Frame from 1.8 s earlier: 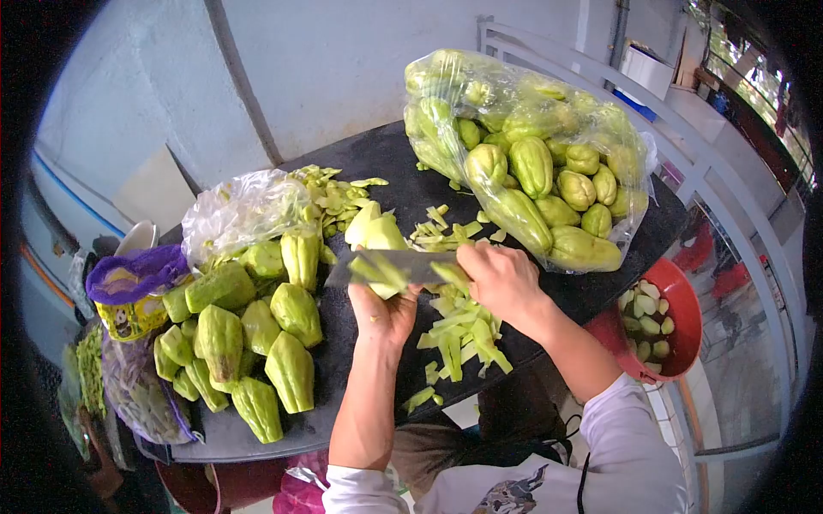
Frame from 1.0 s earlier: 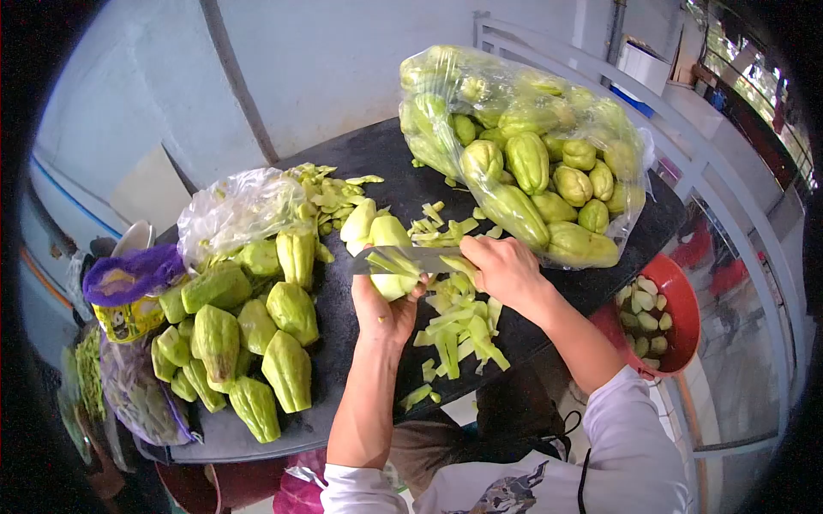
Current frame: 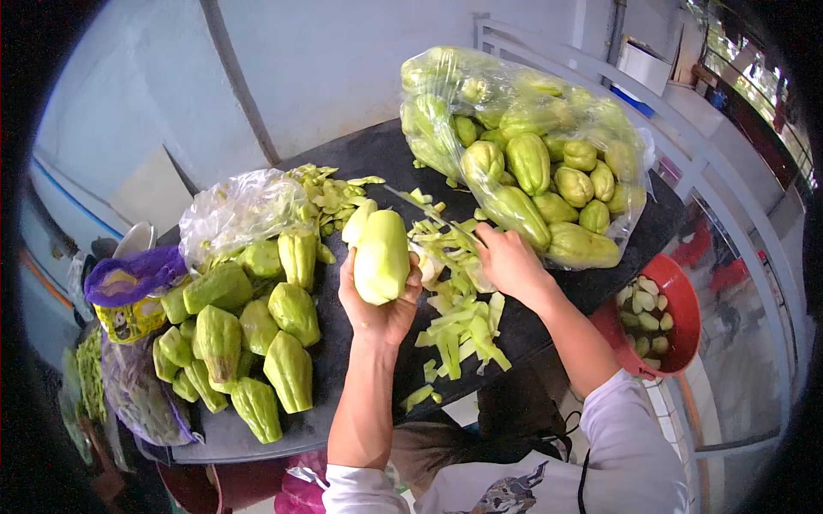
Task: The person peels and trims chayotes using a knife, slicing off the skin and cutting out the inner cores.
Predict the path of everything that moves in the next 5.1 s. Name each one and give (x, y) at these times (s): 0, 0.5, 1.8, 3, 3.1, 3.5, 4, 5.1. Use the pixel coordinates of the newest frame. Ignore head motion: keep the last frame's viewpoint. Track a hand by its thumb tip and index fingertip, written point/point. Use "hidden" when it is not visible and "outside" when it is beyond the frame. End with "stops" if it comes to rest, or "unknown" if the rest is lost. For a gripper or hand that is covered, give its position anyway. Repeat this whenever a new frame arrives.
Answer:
large knife with red handle: (447, 224) (456, 228) (515, 273) (483, 241) (462, 235) (448, 219) (472, 201) (506, 213)
peeled chayote: (382, 257) (381, 253) (364, 294) (411, 251) (408, 255) (400, 256) (412, 254) (464, 266)
left hand: (352, 246)/(395, 232) (354, 247)/(393, 232) (446, 273)/(449, 224) (375, 228)/(393, 215) (367, 232)/(385, 225) (358, 242)/(377, 224) (389, 256)/(401, 227) (476, 290)/(452, 240)
right hand: (481, 247)/(482, 238) (482, 258)/(485, 249) (542, 317)/(566, 303) (478, 299)/(498, 281) (457, 297)/(483, 273) (427, 286)/(458, 254) (439, 290)/(476, 250) (479, 304)/(516, 257)

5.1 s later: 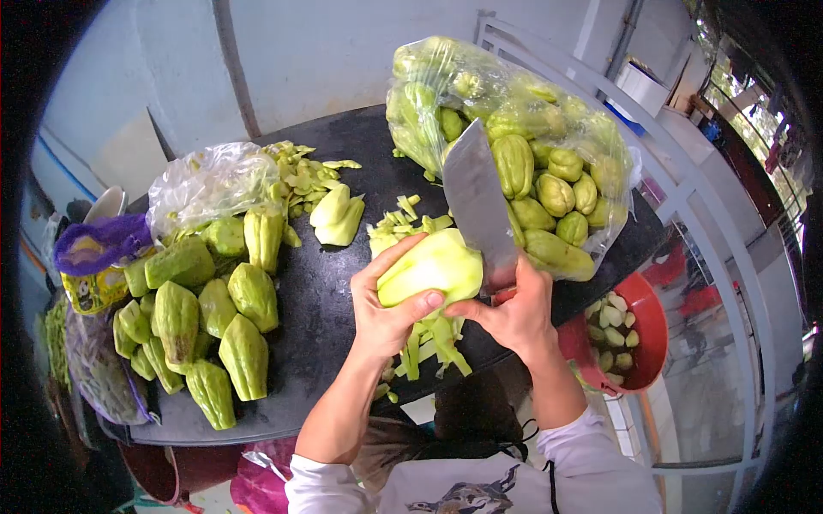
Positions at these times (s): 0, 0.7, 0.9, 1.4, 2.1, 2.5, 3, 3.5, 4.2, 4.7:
large knife with red handle: (484, 216) (456, 218) (442, 220) (419, 224) (396, 227) (386, 232) (364, 239) (402, 268) (470, 216) (423, 266)
peeled chayote: (432, 269) (432, 272) (434, 271) (432, 277) (423, 272) (408, 283) (389, 271) (367, 264) (407, 268) (339, 256)
left hand: (442, 295)/(423, 238) (441, 285)/(421, 240) (448, 285)/(427, 241) (423, 295)/(427, 240) (421, 285)/(421, 237) (357, 241)/(406, 223) (351, 245)/(377, 216) (349, 241)/(363, 233) (359, 236)/(394, 226) (307, 238)/(350, 213)
right hand: (444, 309)/(488, 263) (445, 301)/(465, 273) (446, 299)/(464, 273) (433, 312)/(445, 281) (423, 298)/(440, 288) (394, 343)/(409, 290) (385, 321)/(407, 296) (417, 275)/(423, 304) (440, 259)/(459, 223) (442, 305)/(448, 304)

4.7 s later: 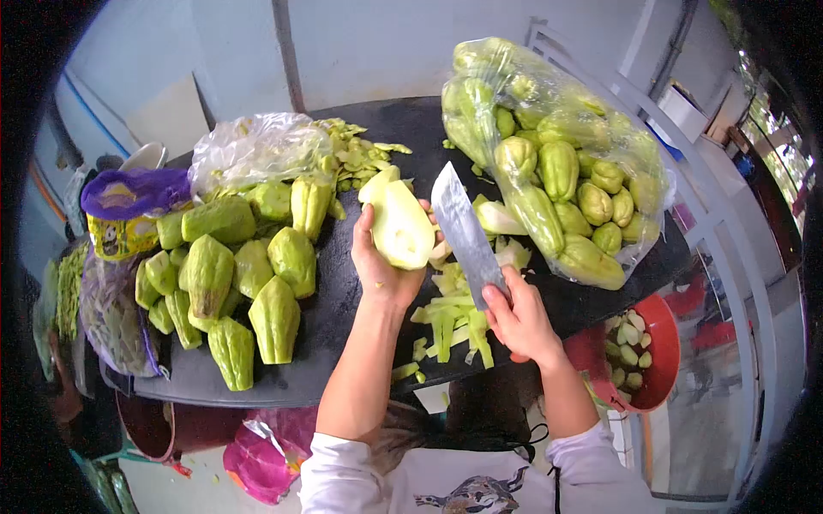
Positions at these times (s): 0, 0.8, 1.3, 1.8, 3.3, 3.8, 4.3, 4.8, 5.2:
large knife with red handle: (472, 251) (467, 250) (447, 230) (420, 284) (425, 237) (468, 243) (469, 262) (461, 249) (447, 229)
peeled chayote: (401, 226) (421, 243) (426, 249) (380, 230) (392, 230) (391, 224) (398, 231) (410, 240) (414, 245)
left hand: (367, 206)/(411, 189) (383, 229)/(423, 206) (390, 224)/(428, 208) (325, 231)/(365, 198) (354, 212)/(387, 192) (350, 200)/(400, 185) (353, 206)/(395, 181) (370, 214)/(406, 193) (378, 218)/(424, 199)
right hand: (486, 290)/(490, 291) (473, 301)/(479, 304) (458, 283)/(464, 286) (466, 323)/(470, 316) (454, 281)/(460, 268) (477, 282)/(479, 289) (479, 303)/(480, 308) (468, 294)/(465, 297) (459, 281)/(459, 286)

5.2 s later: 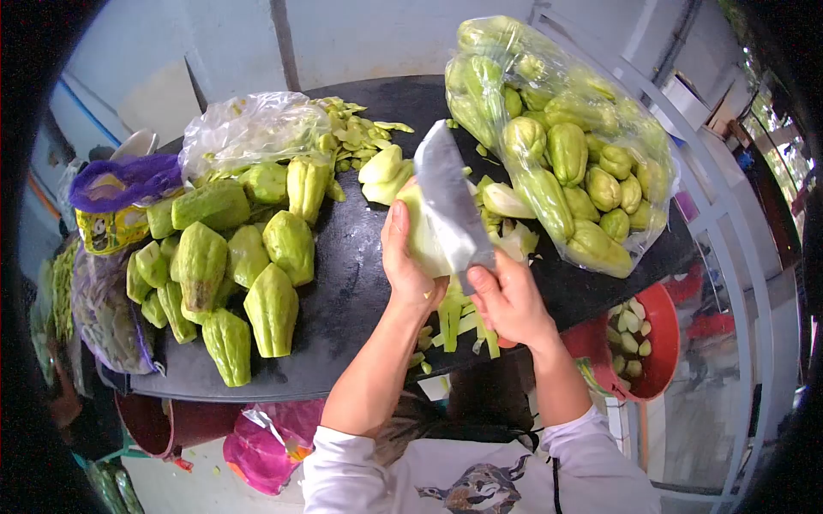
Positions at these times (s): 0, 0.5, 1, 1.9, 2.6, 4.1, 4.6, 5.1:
large knife with red handle: (457, 212) (473, 225) (489, 222) (474, 214) (468, 224) (498, 213) (507, 225) (582, 227)
peeled chayote: (422, 229) (420, 225) (428, 229) (443, 241) (434, 237) (348, 179) (364, 145) (362, 156)
left hand: (384, 199)/(433, 179) (377, 201)/(413, 175) (378, 202)/(421, 176) (408, 211)/(443, 184) (408, 208)/(441, 189) (351, 156)/(335, 151) (380, 144)/(367, 132) (506, 225)/(507, 183)
right hand: (471, 268)/(469, 273) (482, 277)/(485, 282) (496, 272)/(496, 273) (480, 268)/(469, 261) (469, 270)/(462, 270) (511, 256)/(532, 259) (534, 269)/(541, 259) (574, 273)/(580, 274)

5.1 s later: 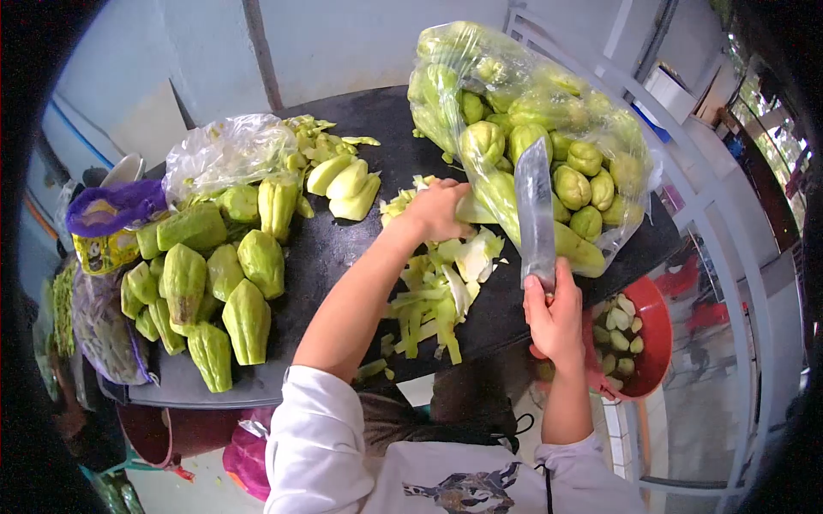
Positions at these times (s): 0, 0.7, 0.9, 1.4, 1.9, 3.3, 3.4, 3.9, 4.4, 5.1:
large knife with red handle: (536, 229) (474, 247) (441, 243) (431, 244) (437, 230) (386, 250) (371, 259) (358, 264) (350, 248) (334, 226)
peeled chayote half: (473, 208) (389, 201) (370, 205) (354, 212) (381, 227) (327, 216) (316, 216) (312, 218) (334, 218) (343, 218)
left hand: (468, 231)/(467, 189) (379, 177)/(394, 181) (328, 177)/(373, 173) (320, 183)/(362, 171) (348, 196)/(389, 187) (281, 212)/(318, 178) (268, 217)/(303, 182) (266, 223)/(295, 186) (295, 218)/(322, 188) (302, 212)/(333, 189)
right hand: (529, 277)/(538, 277) (477, 295)/(486, 290) (451, 291)/(464, 288) (440, 290)/(449, 286) (437, 282)/(445, 277) (418, 283)/(427, 281) (419, 301)/(418, 291) (412, 302)/(410, 290) (403, 287)/(402, 278) (388, 271)/(386, 260)

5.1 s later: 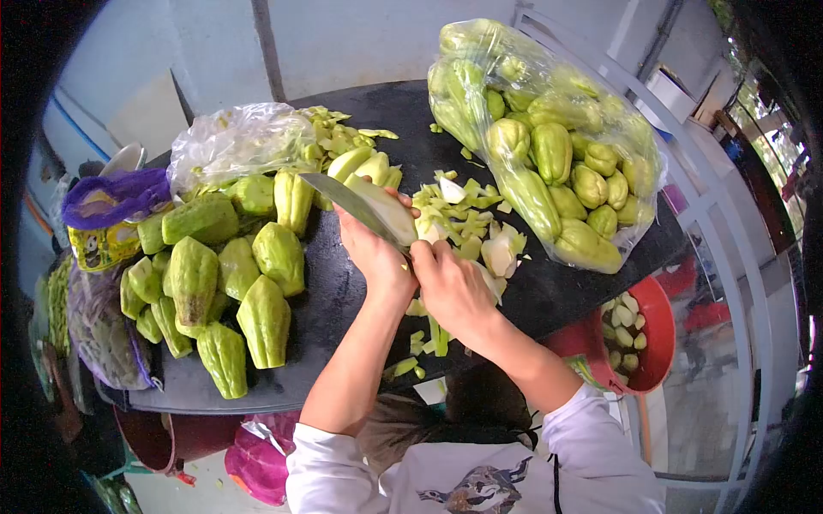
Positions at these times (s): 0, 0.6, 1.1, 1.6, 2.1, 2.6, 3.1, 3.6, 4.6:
large knife with red handle: (368, 218) (404, 200) (453, 179) (445, 228) (454, 227) (450, 234) (443, 218) (443, 228) (517, 232)
peeled chayote half: (382, 209) (386, 210) (411, 211) (387, 208) (384, 209) (398, 216) (411, 227) (400, 200) (332, 122)
left hand: (336, 202)/(367, 180) (352, 188)/(383, 176) (378, 177)/(416, 178) (338, 188)/(382, 167) (334, 185)/(384, 169) (356, 186)/(399, 169) (368, 196)/(412, 179) (397, 189)/(395, 174) (344, 121)/(319, 106)
right hand: (424, 266)/(423, 254) (439, 251)/(439, 223) (473, 227)/(475, 221) (476, 274)/(482, 269) (466, 271)/(468, 276) (461, 275)/(463, 284) (448, 265)/(445, 271) (452, 259)/(449, 272) (537, 270)/(543, 270)

